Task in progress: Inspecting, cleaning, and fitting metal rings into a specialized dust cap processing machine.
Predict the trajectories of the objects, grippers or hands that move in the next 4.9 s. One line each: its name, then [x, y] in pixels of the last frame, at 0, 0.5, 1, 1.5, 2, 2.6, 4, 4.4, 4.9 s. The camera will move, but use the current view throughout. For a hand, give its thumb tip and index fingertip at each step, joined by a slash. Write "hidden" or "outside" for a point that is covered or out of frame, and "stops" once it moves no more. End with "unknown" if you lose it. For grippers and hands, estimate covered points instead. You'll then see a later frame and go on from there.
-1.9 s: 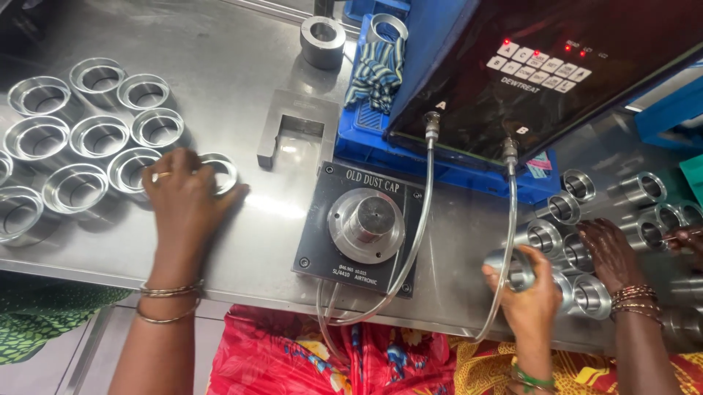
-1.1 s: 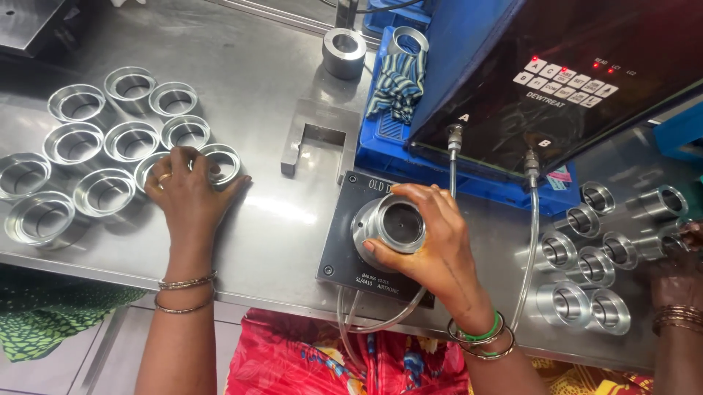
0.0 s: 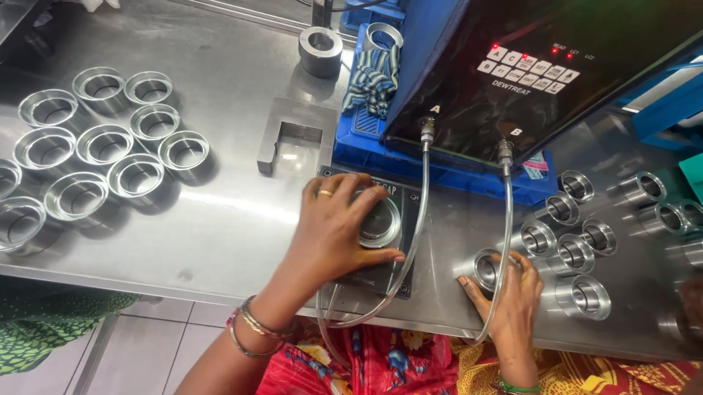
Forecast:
shiny metal ring: [375, 222] [371, 221] [352, 186] [285, 201] [297, 151] [212, 197] [143, 177] stops
shiny metal ring: [484, 269] [483, 268] [485, 269] [484, 271] [483, 270] [537, 273] [374, 216] [373, 214] [377, 218]
shiny metal ring: [534, 238] [534, 238] [534, 238] [534, 238] [534, 238] [534, 238] [526, 247] [498, 266] [499, 267]
left hand: [402, 259]/[383, 194] [390, 269]/[377, 193] [386, 224]/[358, 165] [298, 228]/[291, 201] [310, 179]/[302, 163] [240, 214]/[209, 192] [389, 241]/[372, 191] [362, 261]/[356, 185] [394, 262]/[388, 189]
right hand: [460, 281]/[496, 258] [459, 280]/[492, 255] [460, 280]/[494, 254] [458, 281]/[494, 256] [458, 282]/[492, 256] [527, 273]/[552, 266] [494, 256]/[520, 247] [470, 279]/[493, 268] [472, 277]/[494, 268]

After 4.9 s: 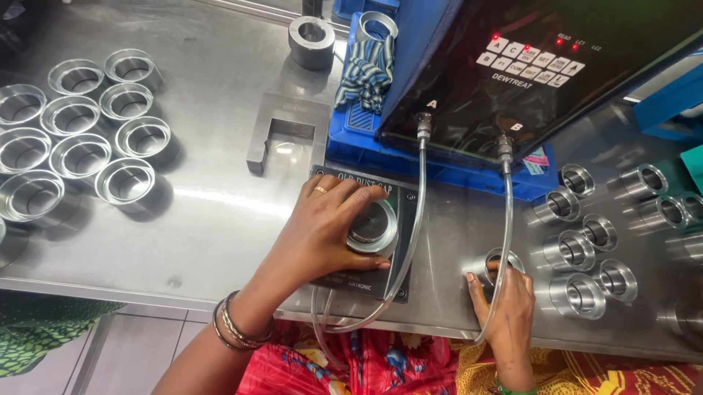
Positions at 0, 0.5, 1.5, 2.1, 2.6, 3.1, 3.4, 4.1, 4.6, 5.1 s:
shiny metal ring: [126, 183] [126, 183] [126, 183] [126, 183] [77, 199] [51, 210] [52, 216] stops
shiny metal ring: [369, 225] [276, 172] [288, 150] [172, 205] [147, 184] [119, 177] [113, 185] stops
shiny metal ring: [497, 267] [497, 268] [497, 268] [505, 275] [460, 235] [363, 224] [365, 225] [365, 225] [364, 228] [298, 163]
shiny metal ring: [571, 250] [571, 250] [571, 250] [571, 250] [571, 250] [571, 250] [543, 257] [481, 272] [455, 266] [458, 266]
left hand: [388, 268]/[381, 193] [313, 191]/[277, 155] [298, 181]/[287, 170] [205, 223]/[172, 220] [171, 208]/[145, 208] [147, 201]/[123, 196] [201, 209]/[181, 200] [370, 272]/[358, 201] [388, 272]/[373, 199] [338, 191]/[299, 151]
right hand: [469, 277]/[491, 268] [469, 280]/[491, 269] [468, 278]/[490, 269] [477, 281]/[524, 259] [430, 259]/[490, 206] [333, 257]/[367, 198] [536, 219]/[565, 208] [456, 269]/[480, 254] [434, 271]/[453, 247] [434, 268]/[458, 242]

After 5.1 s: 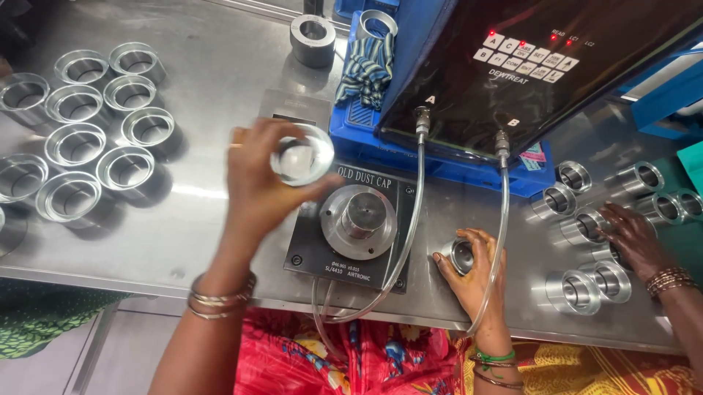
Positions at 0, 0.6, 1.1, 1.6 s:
shiny metal ring: [302, 155] [285, 176] [292, 146] hidden
shiny metal ring: [459, 256] [463, 255] [551, 249] [368, 213]
left hand: [342, 179]/[304, 141] [296, 206]/[291, 191] [302, 177]/[288, 158] [257, 177]/[242, 173]
right hand: [435, 258]/[460, 233] [431, 261]/[475, 230] [540, 246]/[568, 228] [338, 230]/[366, 179]

